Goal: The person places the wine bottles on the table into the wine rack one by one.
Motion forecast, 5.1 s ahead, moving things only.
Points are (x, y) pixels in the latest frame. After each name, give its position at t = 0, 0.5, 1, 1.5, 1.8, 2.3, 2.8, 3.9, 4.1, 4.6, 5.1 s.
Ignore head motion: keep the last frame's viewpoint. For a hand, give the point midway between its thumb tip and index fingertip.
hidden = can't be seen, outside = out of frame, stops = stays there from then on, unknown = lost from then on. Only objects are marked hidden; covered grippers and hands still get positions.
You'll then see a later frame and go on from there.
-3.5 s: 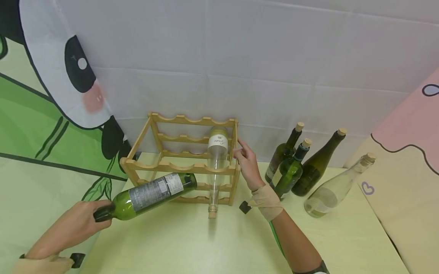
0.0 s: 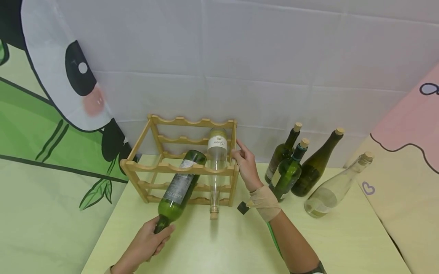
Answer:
green wine bottle with grey and white label: (178, 191) (182, 185) (184, 178) (186, 173) (186, 169) (187, 167) (188, 164) stops
left hand: (168, 226) (174, 219) (180, 212) (181, 207) (183, 202) (184, 196) (186, 191) (184, 198) stops

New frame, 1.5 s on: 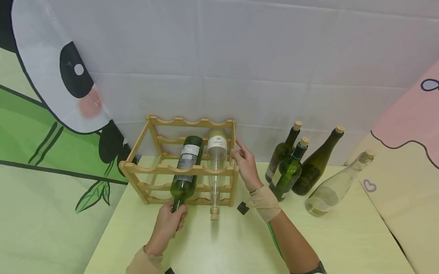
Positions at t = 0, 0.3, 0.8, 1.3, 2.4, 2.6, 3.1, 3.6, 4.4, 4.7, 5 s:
green wine bottle with grey and white label: (185, 174) (185, 170) (186, 167) (187, 165) stops
left hand: (181, 208) (183, 204) (184, 197) (186, 192) (184, 199) (183, 199) (183, 196) (185, 196) (176, 191) (164, 194) (159, 191)
right hand: (228, 143) (229, 143) (229, 143) (229, 142) (229, 143) (229, 143) (228, 143) (228, 143) (247, 158) (264, 175) (279, 180)

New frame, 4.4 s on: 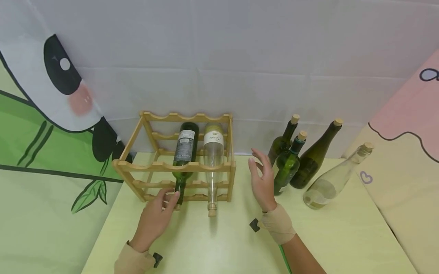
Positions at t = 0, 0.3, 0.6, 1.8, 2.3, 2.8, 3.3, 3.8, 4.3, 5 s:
green wine bottle with blue-grey label and teal neck band: (287, 165) (287, 165) (287, 165) (286, 165) (284, 166) (280, 168) (274, 169) (270, 177) (263, 182) (261, 189)
left hand: (172, 189) (160, 192) (155, 190) (181, 187) (183, 188) (180, 188) (178, 189) (181, 187) (197, 185) (226, 196)
right hand: (244, 154) (261, 171) (277, 175) (273, 171) (273, 172) (268, 174) (265, 176) (265, 178) (261, 181) (259, 183)

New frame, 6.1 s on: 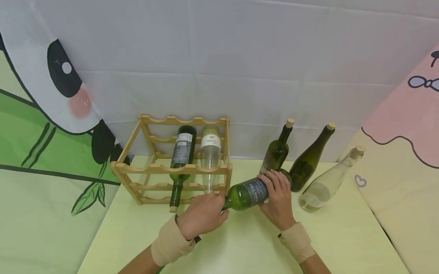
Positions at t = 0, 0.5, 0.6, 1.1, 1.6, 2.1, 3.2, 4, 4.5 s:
green wine bottle with blue-grey label and teal neck band: (250, 193) (248, 193) (248, 193) (245, 193) (244, 193) (235, 194) (221, 196) (191, 207) (168, 210)
left hand: (219, 208) (218, 207) (217, 207) (213, 207) (210, 207) (201, 209) (185, 210) (155, 227) (132, 237)
right hand: (251, 186) (249, 185) (249, 186) (248, 187) (250, 187) (252, 186) (265, 179) (256, 159) (245, 150)

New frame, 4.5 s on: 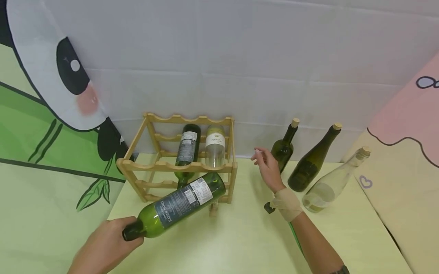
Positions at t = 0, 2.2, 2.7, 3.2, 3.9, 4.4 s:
green wine bottle with blue-grey label and teal neck band: (173, 208) (119, 212) (119, 208) (120, 203) (132, 203) (133, 202)
left hand: (138, 234) (85, 247) unknown
right hand: (249, 150) (228, 143) stops

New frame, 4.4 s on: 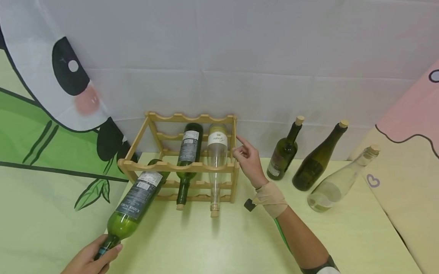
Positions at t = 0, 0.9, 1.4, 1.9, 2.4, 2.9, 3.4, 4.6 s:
green wine bottle with blue-grey label and teal neck band: (135, 202) (143, 192) (148, 186) (149, 184) (151, 181) (152, 177) (154, 170) (157, 162)
left hand: (116, 242) (131, 230) (137, 222) (142, 217) (144, 221) (145, 216) (149, 207) (151, 197)

